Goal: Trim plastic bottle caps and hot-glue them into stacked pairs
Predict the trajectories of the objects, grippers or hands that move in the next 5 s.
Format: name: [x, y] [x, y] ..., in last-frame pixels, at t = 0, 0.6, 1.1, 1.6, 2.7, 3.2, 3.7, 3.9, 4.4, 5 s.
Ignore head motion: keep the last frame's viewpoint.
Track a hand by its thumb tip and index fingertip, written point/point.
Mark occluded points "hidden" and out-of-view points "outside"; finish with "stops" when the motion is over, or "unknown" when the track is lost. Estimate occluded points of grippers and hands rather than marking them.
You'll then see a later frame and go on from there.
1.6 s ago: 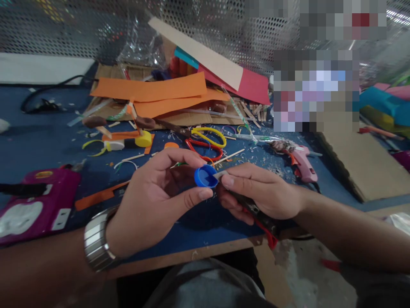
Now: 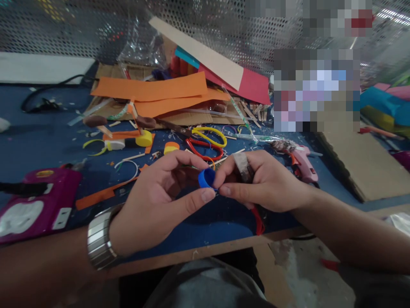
blue plastic bottle cap: [207, 179] [211, 180] [211, 181] [213, 181] [213, 189] [209, 187] [211, 181] [207, 175] [203, 175] [203, 175]
red and black utility knife: [252, 192] [254, 190] [252, 194] [254, 193] [250, 197] [250, 196] [253, 196] [254, 195] [250, 208] [255, 209]
left hand: [218, 191]/[207, 171] [221, 188]/[208, 170] [225, 194]/[209, 172] [225, 189]/[212, 171] [226, 215]/[210, 183] [226, 208]/[205, 180] [221, 199]/[212, 169] [218, 184]/[210, 165] [215, 187]/[199, 165] [222, 190]/[199, 166]
right hand: [213, 201]/[215, 190] [224, 168]/[226, 177] [215, 203]/[221, 187] [225, 177]/[227, 179] [216, 209]/[225, 196] [213, 214]/[222, 194] [226, 168]/[233, 188] [237, 162]/[244, 193] [218, 183]/[227, 211] [220, 184]/[233, 211]

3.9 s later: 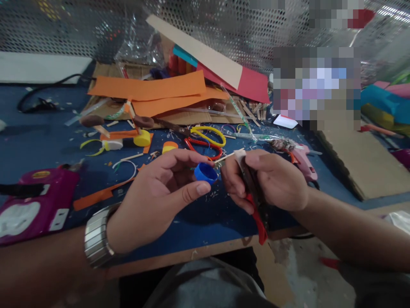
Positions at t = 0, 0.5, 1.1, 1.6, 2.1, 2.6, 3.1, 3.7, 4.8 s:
red and black utility knife: [252, 194] [248, 208] [253, 209] [253, 206] [253, 209] stops
left hand: [216, 184]/[209, 165] [213, 187]/[197, 165] [221, 189]/[197, 166] [218, 190]/[196, 167] [217, 191]/[197, 169] [217, 190]/[197, 169] [221, 198]/[199, 171] stops
right hand: [235, 162]/[242, 192] [216, 182]/[225, 211] [218, 183]/[232, 211] [221, 181]/[236, 207] [218, 185]/[232, 211] stops

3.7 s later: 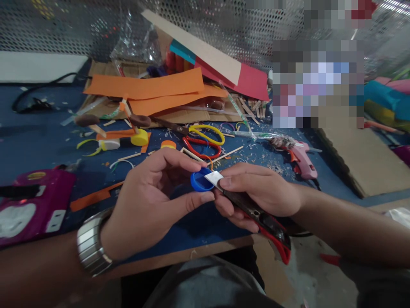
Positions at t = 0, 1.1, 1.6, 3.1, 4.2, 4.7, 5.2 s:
red and black utility knife: [252, 211] [252, 211] [250, 213] [250, 213] [251, 216] [245, 192] [243, 193]
left hand: [215, 196]/[199, 172] [216, 196]/[197, 172] [216, 195]/[197, 172] [216, 195]/[199, 173] [218, 200]/[200, 175] [219, 204]/[199, 177] [221, 207]/[201, 180]
right hand: [215, 184]/[229, 212] [214, 185]/[230, 212] [214, 186]/[227, 214] [213, 187]/[228, 215] [211, 187]/[229, 219] [212, 203]/[210, 188] [210, 207]/[217, 194]

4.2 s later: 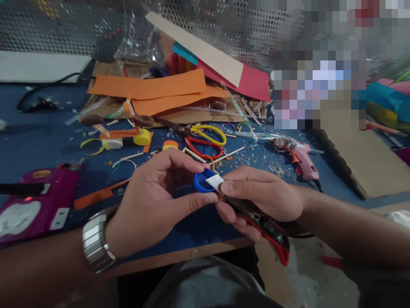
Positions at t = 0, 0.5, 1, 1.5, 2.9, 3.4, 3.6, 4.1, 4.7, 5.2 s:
red and black utility knife: [253, 216] [247, 192] [245, 193] [245, 194] [237, 194] [235, 197] [235, 196] [236, 196] [237, 197] [237, 199]
left hand: [220, 199]/[203, 174] [222, 203]/[202, 177] [223, 207]/[203, 179] [221, 210]/[202, 181] [202, 164]/[208, 173] [203, 168]/[209, 179] [201, 165]/[209, 177] [217, 178]/[208, 179] [216, 177]/[211, 183] [212, 176]/[211, 180]
right hand: [214, 187]/[231, 219] [215, 202]/[213, 188] [212, 206]/[219, 193] [216, 195]/[222, 186] [210, 179]/[218, 187] [203, 194]/[216, 181] [202, 191]/[217, 178] [208, 182]/[216, 169] [210, 182]/[222, 171] [213, 199]/[225, 176]

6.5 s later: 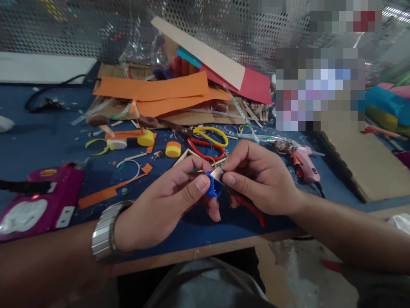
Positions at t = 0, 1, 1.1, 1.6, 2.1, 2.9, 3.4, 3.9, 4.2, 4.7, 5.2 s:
blue plastic bottle cap: [213, 185] [212, 183] [211, 181] [209, 179] [212, 179] [199, 171] [189, 194] [192, 218] [200, 218] [197, 241] [192, 169]
red and black utility knife: [240, 197] [240, 196] [240, 197] [242, 198] [253, 200] [250, 198] [239, 201] [240, 206] [238, 209] [239, 213] [253, 228]
green plastic bottle cap: hidden hidden hidden hidden hidden hidden hidden [182, 168] [182, 168] [214, 235] [218, 246]
left hand: [216, 172]/[212, 180] [213, 171]/[207, 181] [212, 169]/[205, 180] [208, 164]/[209, 178] [220, 177]/[208, 176] [201, 162]/[205, 162] [197, 164]/[201, 196] [214, 226]/[203, 238] [230, 237]/[217, 216] [226, 277]/[214, 242] [204, 172]/[202, 163]
right hand: [216, 190]/[229, 173] [214, 190]/[233, 174] [214, 190]/[232, 173] [221, 180]/[232, 178] [213, 210]/[223, 188] [211, 182]/[223, 181] [208, 198]/[218, 195] [205, 201]/[214, 196] [204, 202]/[210, 195] [202, 203]/[205, 195] [228, 268]/[217, 238]

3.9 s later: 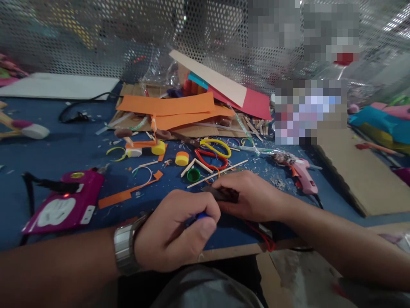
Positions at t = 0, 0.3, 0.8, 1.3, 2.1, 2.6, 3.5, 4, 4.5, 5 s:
blue plastic bottle cap: [201, 217] [208, 218] [206, 236] [200, 176] [203, 191] hidden hidden hidden hidden hidden
red and black utility knife: [242, 212] [240, 214] [241, 218] [254, 232] [255, 203] [251, 203] [248, 197] stops
green plastic bottle cap: [193, 175] [193, 175] [219, 237] [223, 244] [225, 182] [218, 185] [209, 181] [208, 181] [207, 181] [206, 178]
left hand: [221, 224]/[210, 237] [234, 234]/[222, 217] [230, 265]/[220, 238] [211, 179]/[209, 171] [215, 197]/[214, 180] [216, 180]/[213, 182] [223, 189]/[203, 179] [223, 189]/[216, 174] [221, 189]/[213, 175] [220, 186]/[213, 172]
right hand: [211, 207]/[219, 202] [210, 207]/[216, 200] [208, 208]/[211, 201] [231, 267]/[221, 241] [223, 180]/[224, 178] [217, 185]/[222, 181] [228, 167]/[227, 185] [226, 172]/[233, 190] [226, 163]/[237, 191] [228, 171]/[234, 190]

